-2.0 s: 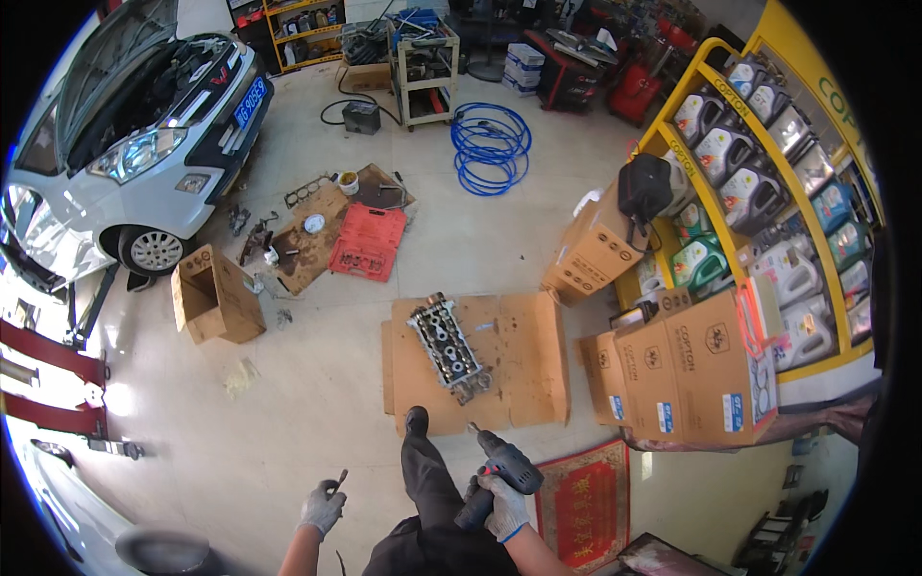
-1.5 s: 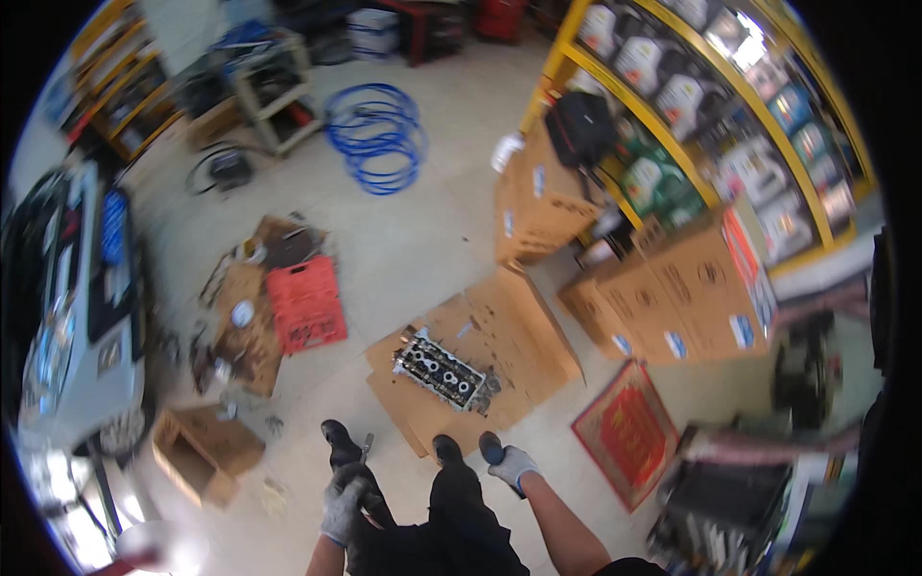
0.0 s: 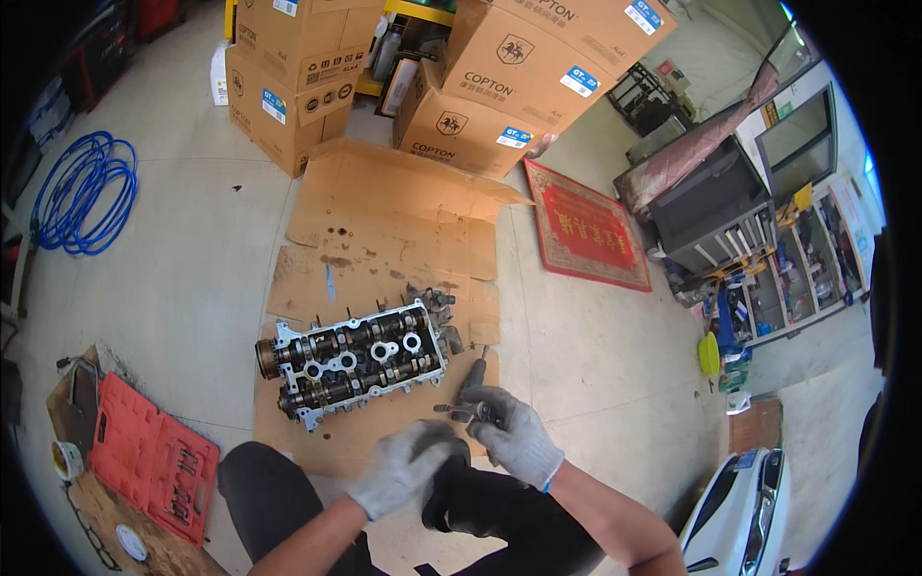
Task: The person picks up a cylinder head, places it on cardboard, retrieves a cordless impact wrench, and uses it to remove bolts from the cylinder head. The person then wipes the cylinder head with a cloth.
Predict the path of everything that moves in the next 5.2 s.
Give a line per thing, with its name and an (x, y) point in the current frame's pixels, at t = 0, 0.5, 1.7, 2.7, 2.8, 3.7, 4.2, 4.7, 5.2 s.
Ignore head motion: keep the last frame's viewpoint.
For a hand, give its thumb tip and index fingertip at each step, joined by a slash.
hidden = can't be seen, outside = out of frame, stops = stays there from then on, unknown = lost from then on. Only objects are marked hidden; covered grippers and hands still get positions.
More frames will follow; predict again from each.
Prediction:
ratchet wrench with red-black handle: (464, 412) (459, 356) (471, 400) (433, 373) (433, 370) (449, 353) (422, 364) (427, 391) (417, 379)
left hand: (443, 449)/(442, 432) (350, 439)/(348, 441) (311, 426)/(302, 417) (322, 437)/(290, 441) (321, 436)/(292, 440) (334, 428)/(298, 426) (327, 420)/(289, 424) (330, 415)/(291, 421) (330, 411)/(295, 419)
right hand: (472, 426)/(469, 397) (452, 355)/(458, 348) (455, 376)/(440, 361) (451, 380)/(439, 373) (451, 374)/(439, 367) (450, 361)/(440, 348) (415, 367)/(409, 361) (407, 372)/(402, 363) (425, 380)/(419, 370)

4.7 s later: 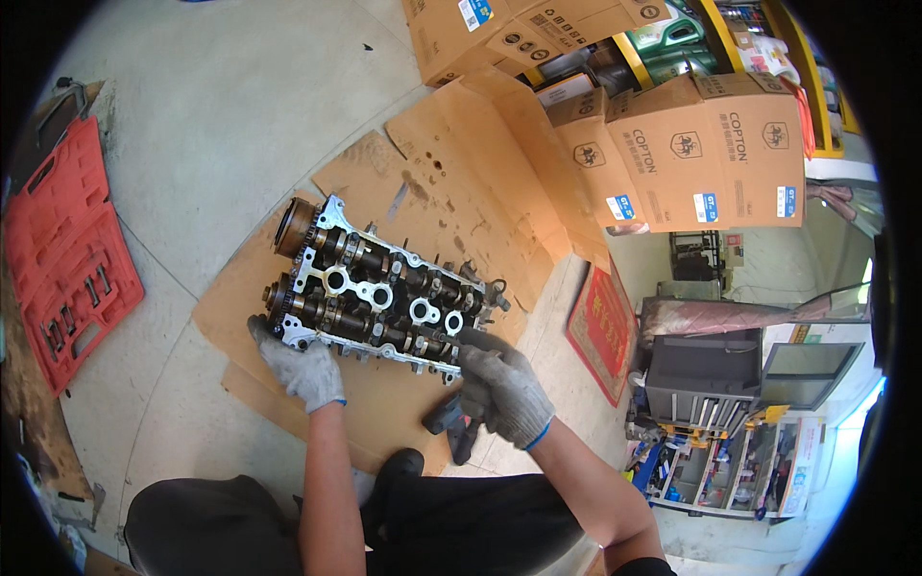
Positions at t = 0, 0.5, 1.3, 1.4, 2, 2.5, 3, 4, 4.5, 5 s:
ratchet wrench with red-black handle: (470, 392) (456, 369) (436, 338) (435, 324) (412, 359) (406, 368) (441, 261) (456, 311) (436, 320) (415, 237)
left hand: (306, 343)/(255, 320) (310, 338)/(261, 321) (313, 342)/(264, 315) (314, 344)/(265, 316) (313, 339)/(266, 314) (314, 337)/(268, 314) (316, 343)/(267, 315) (400, 333)/(349, 294) (436, 276)/(430, 294) (467, 319)/(466, 307)
right hand: (467, 358)/(455, 343) (468, 377)/(462, 361) (438, 345)/(435, 329) (439, 332)/(437, 320) (420, 367)/(420, 348) (414, 381)/(406, 354) (443, 259)/(447, 252) (445, 244)/(443, 249) (422, 248)/(413, 259) (410, 260)/(418, 249)

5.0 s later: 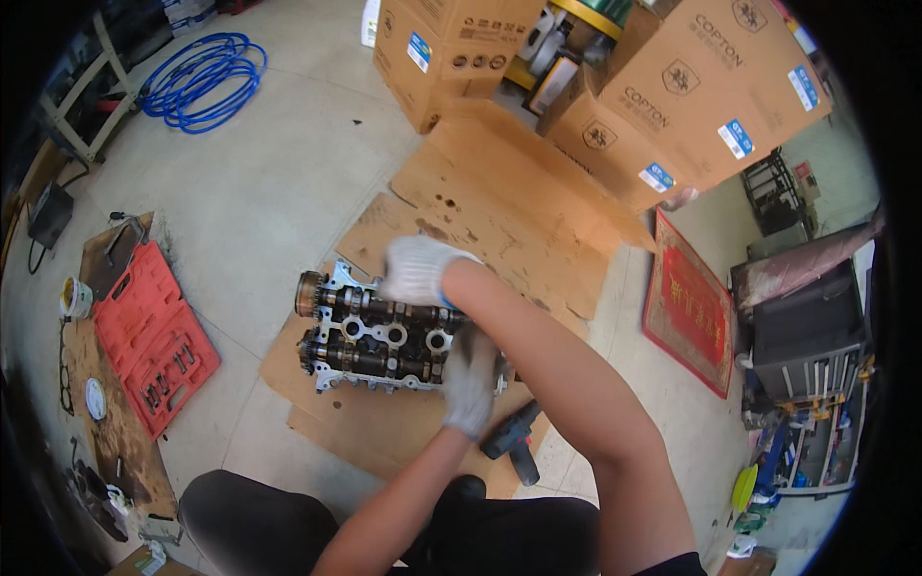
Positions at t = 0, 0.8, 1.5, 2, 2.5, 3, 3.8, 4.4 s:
ratchet wrench with red-black handle: (383, 279) (369, 350) (398, 301) (351, 285) (354, 310) (351, 281) (357, 315) (362, 338)
left hand: (468, 340)/(475, 328) (357, 352)/(391, 378) (500, 330)/(495, 323) (434, 306)/(442, 296) (350, 322)/(378, 341) (419, 298)/(424, 293) (505, 309)/(483, 283) (372, 356)/(394, 374)
right hand: (379, 301)/(395, 288) (378, 287)/(378, 309) (400, 324)/(400, 319) (367, 282)/(365, 278) (343, 263)/(351, 278) (352, 282)/(363, 277) (362, 322)/(369, 317) (338, 288)/(361, 304)

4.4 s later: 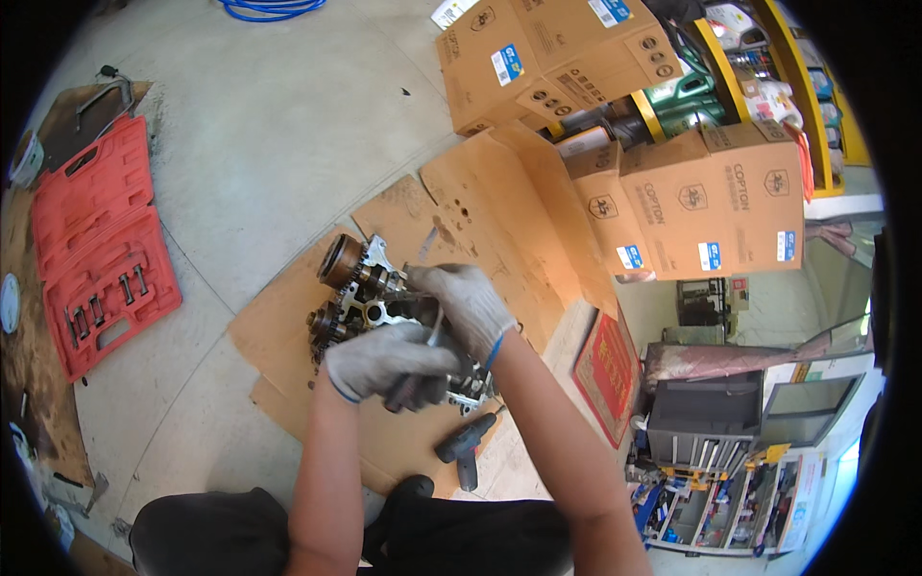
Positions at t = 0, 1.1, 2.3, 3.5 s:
ratchet wrench with red-black handle: (434, 336) (381, 273) (483, 277) (494, 317)
left hand: (460, 360)/(458, 379) (481, 297)/(494, 300) (545, 342)/(529, 343) (545, 368)/(534, 366)
right hand: (421, 276)/(424, 297) (372, 295)/(377, 290) (487, 286)/(480, 270) (493, 315)/(492, 304)

